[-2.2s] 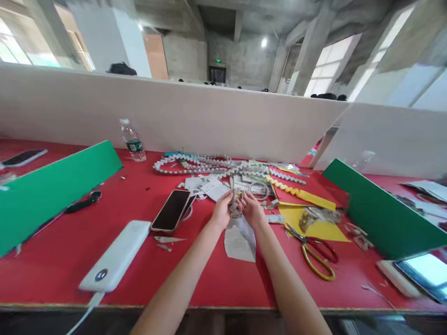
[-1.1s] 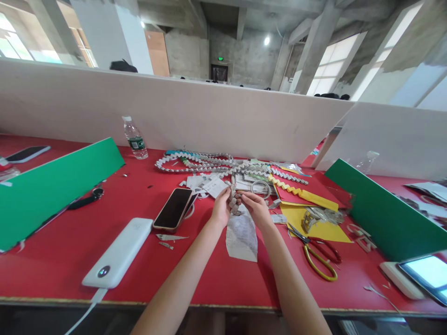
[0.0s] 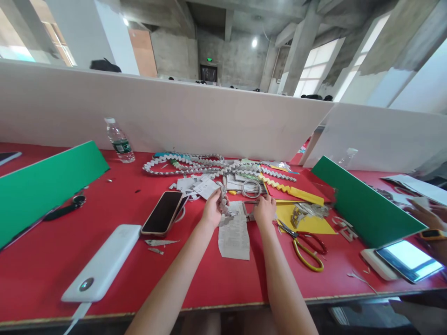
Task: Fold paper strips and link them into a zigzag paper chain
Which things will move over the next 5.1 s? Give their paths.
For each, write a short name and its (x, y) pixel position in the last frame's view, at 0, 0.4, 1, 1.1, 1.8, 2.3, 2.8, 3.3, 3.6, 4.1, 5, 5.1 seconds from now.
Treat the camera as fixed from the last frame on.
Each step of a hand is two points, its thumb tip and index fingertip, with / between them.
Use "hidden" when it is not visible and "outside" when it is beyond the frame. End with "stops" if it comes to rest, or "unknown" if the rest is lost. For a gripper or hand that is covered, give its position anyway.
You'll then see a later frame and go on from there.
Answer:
narrow newspaper strip: (251, 202) (251, 191) (236, 192) (236, 192) (235, 196) (232, 192) (233, 192) (233, 190) hidden hidden hidden hidden
right hand: (259, 206)/(256, 200) (253, 193)/(253, 189) (237, 195)/(238, 192) (236, 196)/(237, 192) (239, 196)/(240, 188) (236, 195)/(237, 182) (231, 199)/(232, 193) (238, 192)/(238, 192) (238, 192)/(237, 189) (235, 195)/(235, 195) (232, 197)/(233, 197) (232, 197)/(234, 193)

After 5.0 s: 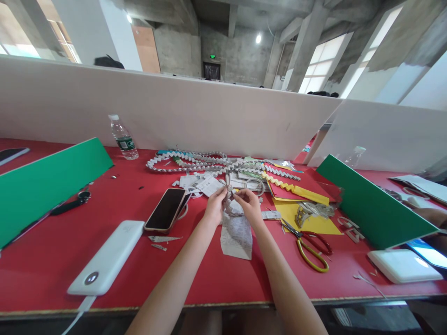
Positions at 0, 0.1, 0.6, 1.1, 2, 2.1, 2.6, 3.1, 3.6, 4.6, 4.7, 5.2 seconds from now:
short zigzag newspaper chain: (228, 200) (229, 200) (230, 200) (231, 200) (232, 201) (232, 201) (233, 203) (233, 202) (234, 202) (242, 201) stops
left hand: (230, 188)/(230, 187) (230, 188)/(230, 187) (231, 189)/(231, 186) (232, 189)/(232, 186) (233, 189)/(231, 186) (233, 190)/(232, 186) (234, 190)/(233, 186) (235, 191)/(237, 187) (236, 191)/(240, 188) (243, 198)/(240, 187) (242, 198)/(240, 187) (244, 199)/(243, 187)
right hand: (235, 195)/(236, 195) (235, 195)/(237, 191) (236, 194)/(238, 191) (236, 195)/(237, 191) (236, 195)/(240, 195) (236, 195)/(239, 195) (238, 194)/(240, 194) (238, 196)/(242, 190) (239, 197)/(242, 189) (249, 190)/(251, 192) stops

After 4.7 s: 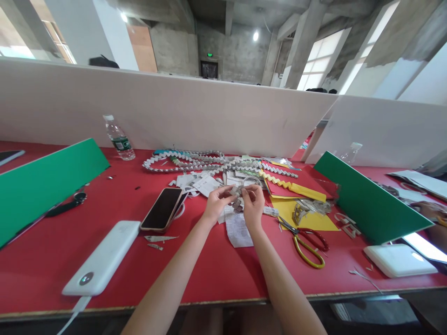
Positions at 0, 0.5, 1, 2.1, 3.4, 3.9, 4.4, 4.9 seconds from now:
short zigzag newspaper chain: (237, 199) (237, 198) (234, 198) (233, 201) (232, 200) (234, 200) (224, 200) (225, 200)
left hand: (237, 196)/(235, 186) (240, 198)/(239, 186) (234, 191)/(235, 186) (233, 190)/(235, 185) (230, 191)/(232, 183) (233, 193)/(236, 182) (229, 190)/(227, 181) (231, 191)/(228, 182)
right hand: (245, 189)/(246, 190) (245, 190)/(246, 193) (241, 190)/(238, 186) (240, 190)/(239, 196) (237, 191)/(238, 191) (239, 190)/(239, 191) (232, 196)/(232, 181) (233, 196)/(230, 186)

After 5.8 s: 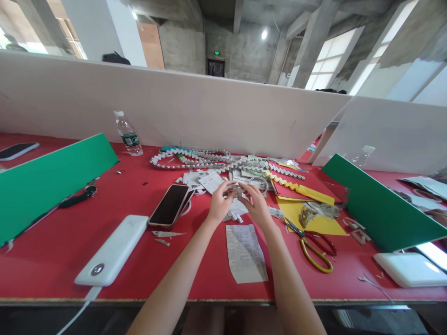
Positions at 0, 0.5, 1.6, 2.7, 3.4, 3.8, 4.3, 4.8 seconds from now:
short zigzag newspaper chain: (235, 195) (236, 195) (235, 196) (244, 197) stops
left hand: (238, 192)/(238, 182) (238, 192)/(238, 184) (237, 190)/(236, 186) (247, 200)/(244, 193) (245, 199)/(247, 194) stops
right hand: (240, 197)/(238, 184) (240, 198)/(239, 187) (242, 196)/(238, 185) (251, 194)/(245, 188) (252, 196)/(244, 190) (247, 194)/(243, 190) stops

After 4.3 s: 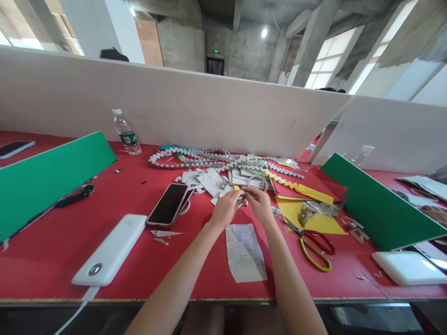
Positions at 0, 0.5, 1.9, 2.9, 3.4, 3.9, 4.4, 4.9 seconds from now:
short zigzag newspaper chain: (243, 198) (243, 198) (236, 191) (238, 192) (240, 194) (238, 193) (233, 191) (234, 192)
left hand: (243, 200)/(247, 196) (243, 199)/(247, 195) (233, 186)/(234, 184) (233, 192)/(241, 189) (233, 195)/(243, 190) (233, 191)/(239, 189) (231, 188)/(233, 186) (233, 188)/(234, 186)

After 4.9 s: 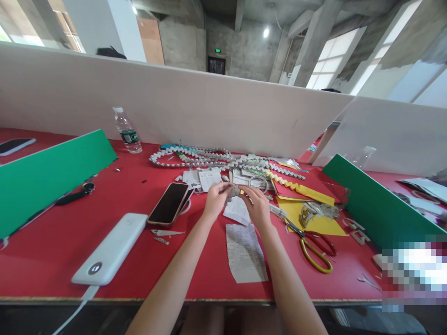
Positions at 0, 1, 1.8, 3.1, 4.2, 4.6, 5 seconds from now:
left hand: (234, 188)/(235, 186) (242, 194)/(238, 185) (243, 196)/(240, 189) (245, 195)/(243, 196) (238, 199)/(238, 201) (236, 197)/(235, 200) (236, 197)/(234, 202)
right hand: (241, 195)/(237, 187) (244, 193)/(240, 185) (244, 193)/(240, 189) (247, 191)/(244, 193) (242, 193)/(239, 196) stops

